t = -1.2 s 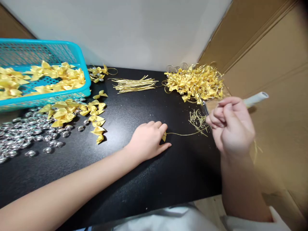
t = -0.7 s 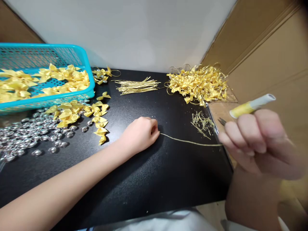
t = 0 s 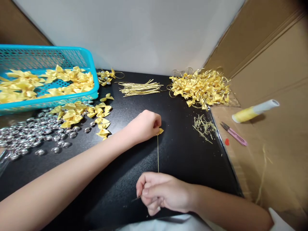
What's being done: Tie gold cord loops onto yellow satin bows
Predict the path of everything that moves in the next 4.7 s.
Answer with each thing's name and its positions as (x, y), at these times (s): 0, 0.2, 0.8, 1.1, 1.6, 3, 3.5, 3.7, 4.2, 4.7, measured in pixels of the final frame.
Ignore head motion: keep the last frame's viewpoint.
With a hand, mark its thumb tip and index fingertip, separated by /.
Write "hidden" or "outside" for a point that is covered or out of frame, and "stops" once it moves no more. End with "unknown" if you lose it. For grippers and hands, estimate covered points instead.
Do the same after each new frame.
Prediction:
yellow satin bow with silver bead: (160, 131) (160, 129) (153, 124) (153, 128) (159, 138) (161, 140) stops
needle with yellow thread: (158, 164) (158, 161) (170, 136) (167, 146) (165, 146) (167, 134) (164, 137) (163, 137) hidden hidden
left hand: (156, 128)/(158, 130) (162, 131)/(158, 129) (152, 121)/(149, 126) (151, 127)/(149, 129) (156, 134)/(158, 137) (159, 139)/(159, 136) (159, 142)/(156, 142) (160, 143)/(159, 140) (159, 144)/(158, 143) (159, 143)/(156, 144)
right hand: (139, 197)/(141, 193) (140, 191)/(135, 189) (167, 153)/(168, 157) (182, 148)/(185, 163) (165, 139)/(162, 147) (167, 145)/(175, 157) (166, 147)/(172, 158) stops

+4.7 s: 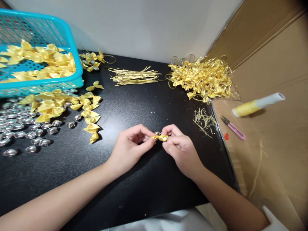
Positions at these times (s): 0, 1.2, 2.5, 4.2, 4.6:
yellow satin bow with silver bead: (159, 137) (159, 135) (162, 141) (155, 129) (145, 131)
needle with yellow thread: hidden (157, 131) (170, 135) (173, 87) (165, 101)
left hand: (158, 140)/(154, 141) (157, 139)/(155, 140) (155, 144)/(159, 147) (156, 129)/(156, 130) (146, 127)/(141, 128)
right hand: (163, 144)/(172, 155) (162, 138)/(164, 149) (177, 132)/(179, 132) (205, 23)/(201, 21) (190, 52)/(188, 57)

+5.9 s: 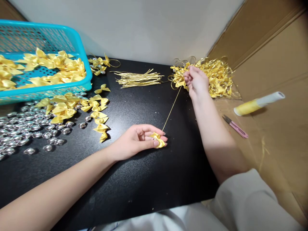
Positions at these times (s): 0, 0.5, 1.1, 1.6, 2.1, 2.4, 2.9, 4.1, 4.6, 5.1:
yellow satin bow with silver bead: (158, 141) (156, 137) (159, 147) (161, 155) (166, 159) (169, 162) (169, 162) (162, 164) stops
needle with yellow thread: (173, 106) (172, 105) (156, 114) (156, 121) stops
short gold cord: hidden hidden hidden hidden hidden hidden hidden (157, 120) (156, 123) (159, 128)
left hand: (162, 145)/(164, 136) (158, 142)/(160, 138) (160, 164)/(163, 152) (159, 172)/(163, 160) (173, 182)/(170, 163) (172, 181)/(170, 168) (172, 180)/(170, 169) (144, 121)/(144, 116) (147, 128)/(148, 129) (154, 134)/(153, 134)
right hand: (186, 65)/(187, 67) (188, 62)/(186, 66) (155, 78)/(156, 79) (153, 86)/(153, 86) (148, 85)/(148, 83) (144, 83)/(142, 84) (145, 77)/(143, 80) (167, 127)/(168, 123) (165, 128)/(163, 128) (164, 129)/(165, 130)

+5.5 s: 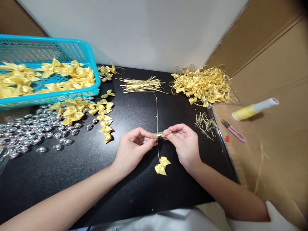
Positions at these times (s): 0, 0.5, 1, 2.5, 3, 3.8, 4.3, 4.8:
yellow satin bow with silver bead: (163, 166) (163, 166) (163, 166) (159, 157) (154, 141) (156, 139) (157, 136) (160, 135)
short gold cord: (160, 133) (159, 136) (158, 145) (163, 143) (162, 148) (160, 145) (161, 144) (164, 144)
left hand: (158, 140)/(153, 140) (155, 140)/(152, 141) (154, 140)/(153, 140) (158, 158)/(156, 157) (160, 146)/(156, 146) (160, 143)/(157, 142) (156, 142)/(156, 141) (156, 140)/(157, 138)
right hand: (164, 133)/(171, 132) (161, 136)/(168, 134) (161, 138)/(156, 138) (163, 135)/(164, 140) (160, 140)/(161, 144) (160, 139)/(161, 143) (162, 137)/(161, 142) (164, 136)/(163, 140)

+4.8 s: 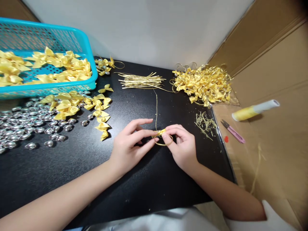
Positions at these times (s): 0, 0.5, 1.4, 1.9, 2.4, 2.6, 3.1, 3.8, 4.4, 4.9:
yellow satin bow with silver bead: (159, 133) (158, 133) (158, 133) (158, 133) (157, 133) (158, 136) (157, 136) (143, 121) (132, 107) (135, 112)
needle with yellow thread: (156, 111) (156, 111) (156, 111) (156, 111) (156, 111) (156, 111) (156, 111) (177, 126) (153, 133) (171, 116)
short gold cord: (164, 143) (163, 143) (161, 140) (160, 140) (153, 136) (154, 140) (153, 140) (133, 120) (127, 114) (121, 109)
left hand: (155, 138)/(156, 136) (153, 141)/(156, 128) (160, 138)/(158, 135) (161, 138)/(159, 136) (156, 138)/(156, 139) (156, 141)/(157, 144) (156, 142)/(153, 146) (146, 120)/(138, 121) (134, 111)/(128, 103) (135, 114)/(128, 107)
right hand: (164, 134)/(163, 138) (164, 134)/(163, 138) (162, 133)/(162, 138) (162, 134)/(162, 138) (160, 135)/(158, 133) (162, 134)/(161, 139) (160, 136)/(160, 141) (202, 134)/(198, 139) (176, 137)/(173, 139) (192, 112)/(191, 112)

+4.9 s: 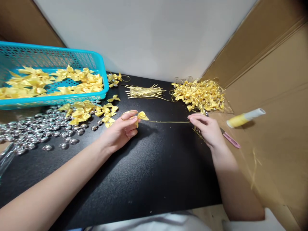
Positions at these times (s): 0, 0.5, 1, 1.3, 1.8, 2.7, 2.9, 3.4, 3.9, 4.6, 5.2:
yellow satin bow with silver bead: (141, 117) (122, 100) (148, 120) (142, 122) (143, 122) (157, 156) (158, 153) (160, 154) (160, 151) (162, 142) (159, 140)
needle with yellow thread: (171, 122) (157, 120) (162, 124) (165, 127) (164, 134) (165, 112) (171, 103) (172, 106) (183, 107) (174, 121) (169, 134)
short gold cord: (128, 116) (107, 102) (131, 126) (127, 123) (127, 122) (149, 156) (151, 154) (154, 164) (157, 164) (152, 141) (150, 140)
left hand: (140, 120)/(134, 114) (125, 104)/(114, 100) (148, 125)/(137, 122) (143, 127)/(132, 124) (142, 127)/(135, 120) (160, 160)/(159, 156) (161, 157)/(162, 153) (160, 158)/(165, 161) (151, 157)/(156, 163) (164, 144)/(161, 141) (160, 142)/(157, 138)
right hand: (189, 119)/(189, 119) (184, 128)/(183, 122) (165, 120)/(153, 120) (190, 117)/(192, 115) (183, 126)/(180, 125) (167, 70)/(159, 74) (174, 54)/(165, 57) (177, 62)/(168, 66) (200, 58)/(191, 59) (172, 97)/(171, 111) (166, 145)/(176, 155)

